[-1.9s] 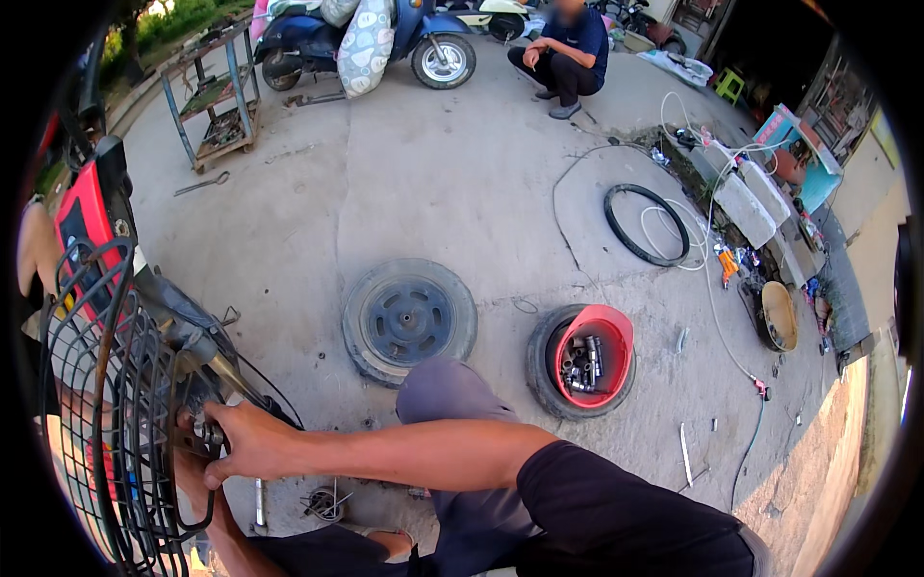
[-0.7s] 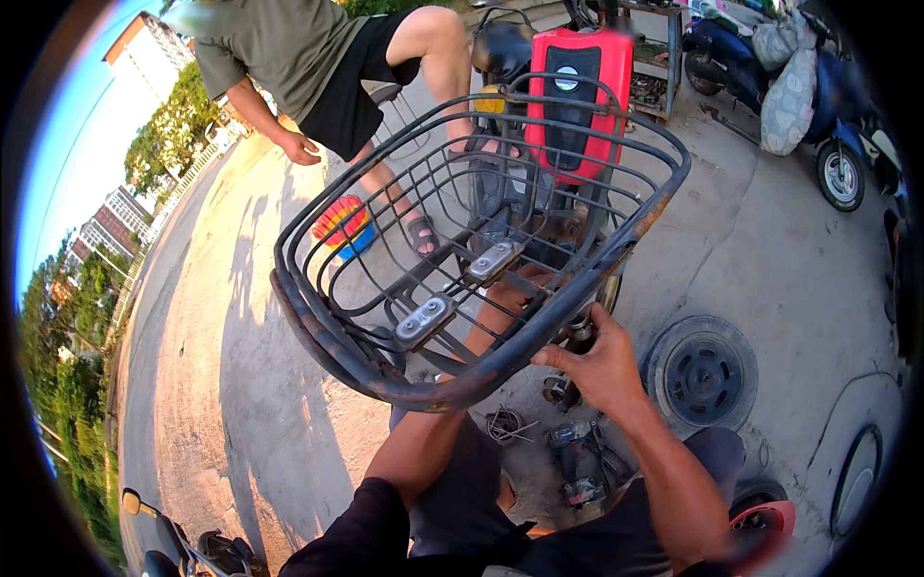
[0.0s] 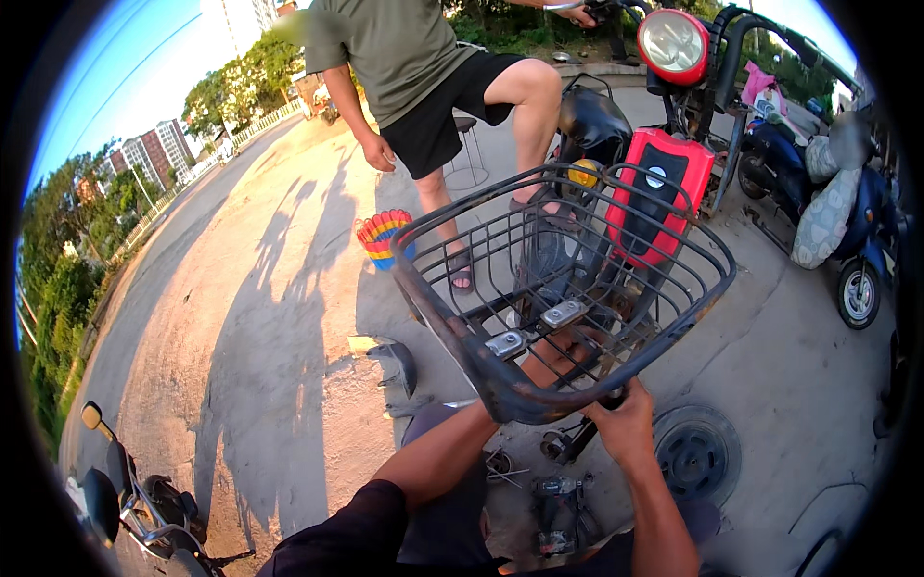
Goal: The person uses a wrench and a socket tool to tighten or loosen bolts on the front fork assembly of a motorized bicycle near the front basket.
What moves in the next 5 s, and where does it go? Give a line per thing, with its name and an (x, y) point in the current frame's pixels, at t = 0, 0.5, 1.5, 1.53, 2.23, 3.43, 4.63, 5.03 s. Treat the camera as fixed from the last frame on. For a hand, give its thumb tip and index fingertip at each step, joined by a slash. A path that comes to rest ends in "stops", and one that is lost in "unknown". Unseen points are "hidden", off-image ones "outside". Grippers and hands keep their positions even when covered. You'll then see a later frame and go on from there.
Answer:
L-shaped metal socket wrench: (614, 397) (597, 385) (592, 379) (591, 379) (596, 379) (594, 378) (601, 386) (605, 385)
left hand: (591, 361)/(596, 347) (578, 336)/(585, 335) (559, 344)/(556, 330) (560, 348)/(559, 333) (567, 342)/(573, 328) (563, 348)/(571, 325) (589, 350)/(599, 340) (575, 333)/(590, 333)

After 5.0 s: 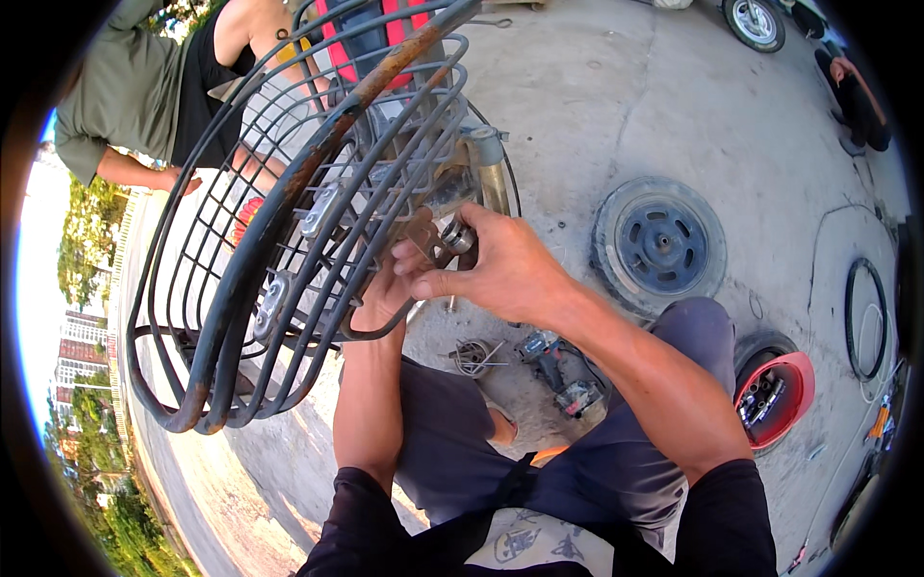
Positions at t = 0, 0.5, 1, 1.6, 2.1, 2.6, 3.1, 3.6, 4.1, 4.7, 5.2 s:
L-shaped metal socket wrench: (462, 239) (536, 231) (525, 246) (504, 237) (471, 241) (454, 239) (451, 239) (445, 228) (488, 283) (545, 285) (585, 363)
left hand: (394, 205)/(417, 191) (433, 208)/(429, 194) (416, 200)/(425, 218) (386, 207)/(408, 206) (366, 211)/(383, 202) (397, 217)/(402, 212) (393, 214)/(405, 218) (370, 245)/(363, 230) (386, 257)/(384, 263) (407, 284)/(395, 290) (482, 336)/(468, 343)
right hand: (420, 289)/(452, 245) (490, 222)/(506, 235) (502, 170)/(495, 195) (485, 174)/(467, 185) (471, 170)/(445, 180) (465, 171)/(450, 177) (458, 169)/(441, 182) (447, 172)/(441, 182) (461, 232)/(460, 247) (504, 236)/(503, 254) (539, 359)/(542, 343)

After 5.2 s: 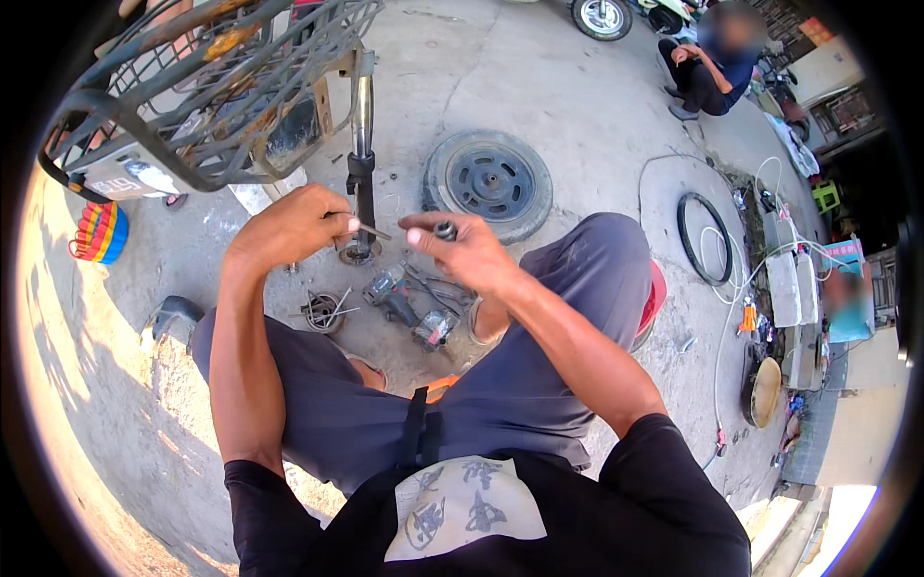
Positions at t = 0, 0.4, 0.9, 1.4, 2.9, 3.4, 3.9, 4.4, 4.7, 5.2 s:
L-shaped metal socket wrench: (450, 238) (464, 265) (535, 274) (571, 187) (486, 105) (419, 113) (391, 107) (380, 113) (379, 113) (385, 102)
long thin metal bolt: (371, 229) (409, 258) (467, 207) hidden (441, 76) (377, 104) (352, 91) (342, 97) (343, 96) (358, 78)
left hand: (352, 224)/(337, 239) (390, 253)/(377, 262) (382, 249)/(376, 263) (422, 296)/(424, 305) (488, 292)/(480, 292) (346, 176)/(346, 181) (309, 107)/(315, 110) (322, 98)/(323, 98) (316, 100)/(318, 99) (312, 113)/(316, 105)
right hand: (409, 237)/(406, 232) (430, 268)/(430, 260) (487, 236)/(484, 232) (545, 126)/(539, 130) (454, 81)/(450, 85) (401, 114)/(396, 113) (372, 106)/(375, 101) (363, 112)/(367, 106) (365, 111)/(368, 106) (381, 96)/(382, 88)

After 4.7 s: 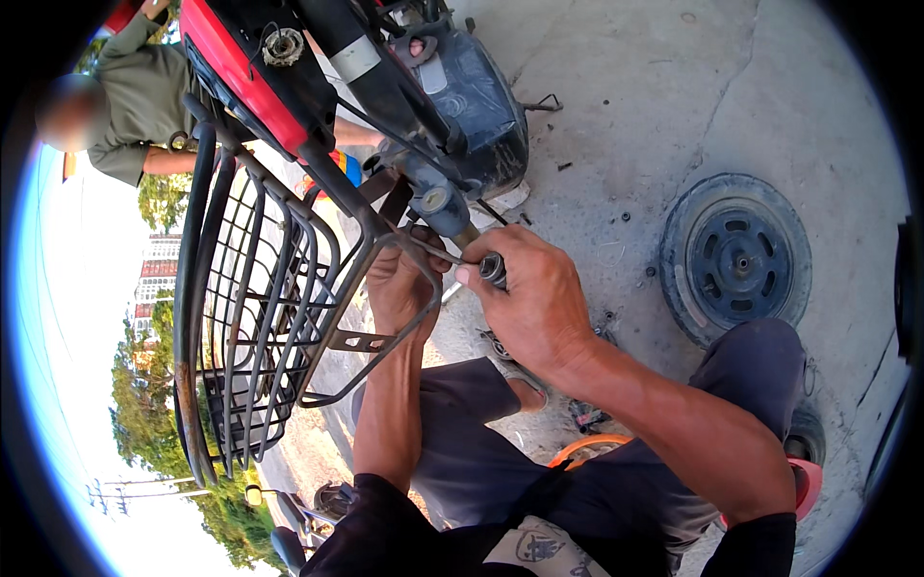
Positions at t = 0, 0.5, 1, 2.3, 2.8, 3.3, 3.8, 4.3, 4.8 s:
L-shaped metal socket wrench: (494, 271) (475, 288) (491, 276) (502, 290) (503, 289) (500, 290) (514, 282) (509, 282) (507, 285)
long thin metal bolt: (436, 252) (432, 250) (451, 266) (429, 256) stops
left hand: (412, 247)/(421, 235) (418, 250)/(420, 243) (397, 267)/(433, 290) (407, 252)/(420, 252) (399, 256)/(406, 230) (393, 253)/(411, 255) (392, 250)/(413, 247) (397, 260)/(410, 237) (395, 257)/(416, 247)
right hand: (469, 274)/(479, 259) (475, 271)/(480, 254) (476, 259)/(488, 246) (464, 275)/(476, 262) (470, 276)/(475, 263) (460, 281)/(474, 269) (456, 281)/(463, 272) (459, 283)/(462, 276) (447, 272)/(468, 272)

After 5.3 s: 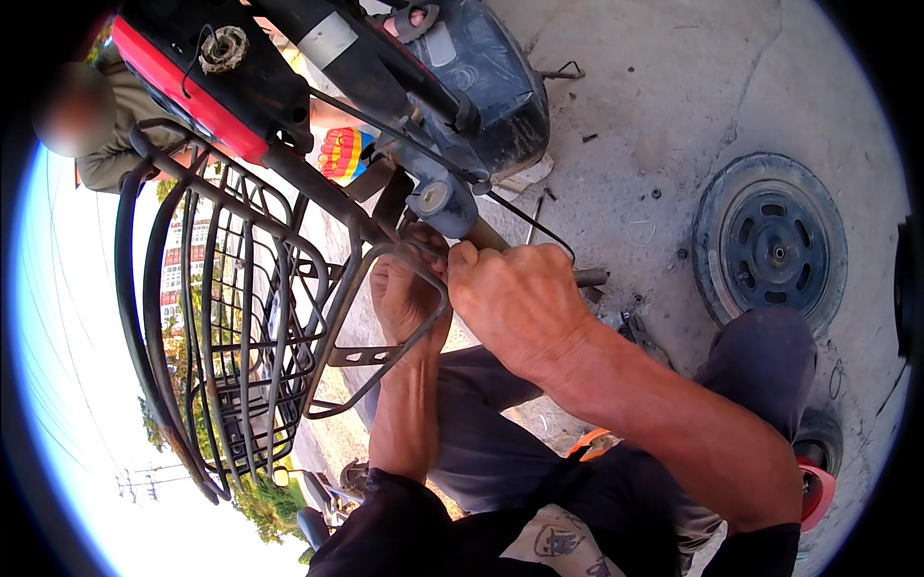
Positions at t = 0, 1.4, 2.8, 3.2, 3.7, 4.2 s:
left hand: (401, 254)/(429, 251) (407, 251)/(431, 239) (403, 249)/(417, 233) (401, 253)/(420, 224) (400, 258)/(416, 234) (402, 262)/(419, 221)
right hand: (459, 274)/(477, 273) (481, 278)/(490, 270) (481, 275)/(490, 255) (488, 274)/(490, 258) (482, 272)/(486, 261) (476, 278)/(495, 267)

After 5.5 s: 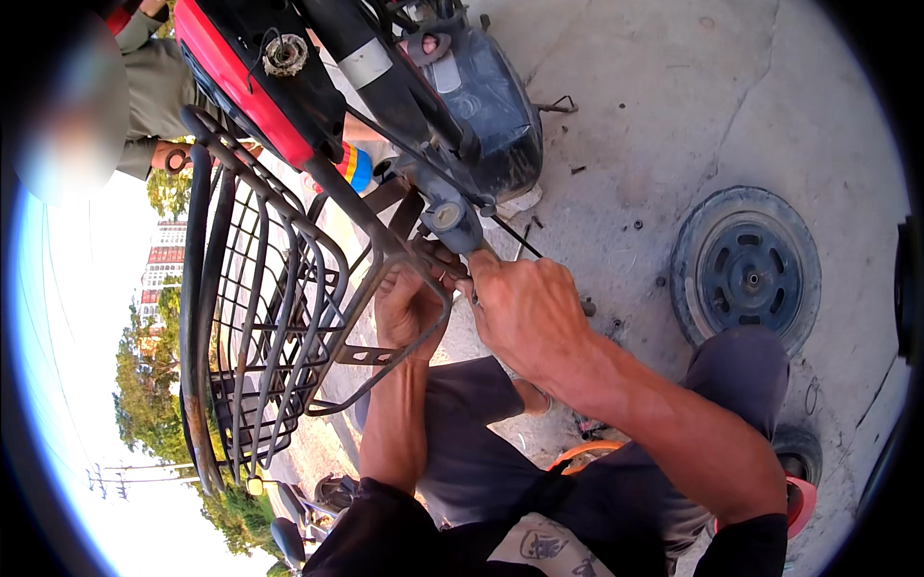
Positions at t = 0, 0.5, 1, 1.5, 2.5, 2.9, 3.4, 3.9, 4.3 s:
L-shaped metal socket wrench: (525, 300) (558, 333) (597, 374) (667, 395) (677, 381) stops
left hand: (414, 271)/(428, 250) (403, 248)/(422, 230) (429, 221)/(446, 199) (449, 224)/(464, 206) (419, 261)/(436, 242) (416, 263)/(424, 250) (415, 263)/(430, 252) (420, 265)/(430, 249) (414, 263)/(425, 257)
right hand: (472, 285)/(489, 273) (484, 291)/(498, 284) (591, 314)/(623, 297) (679, 329)/(684, 321) (467, 293)/(480, 286) (461, 286)/(472, 290) (462, 289)/(464, 272) stops

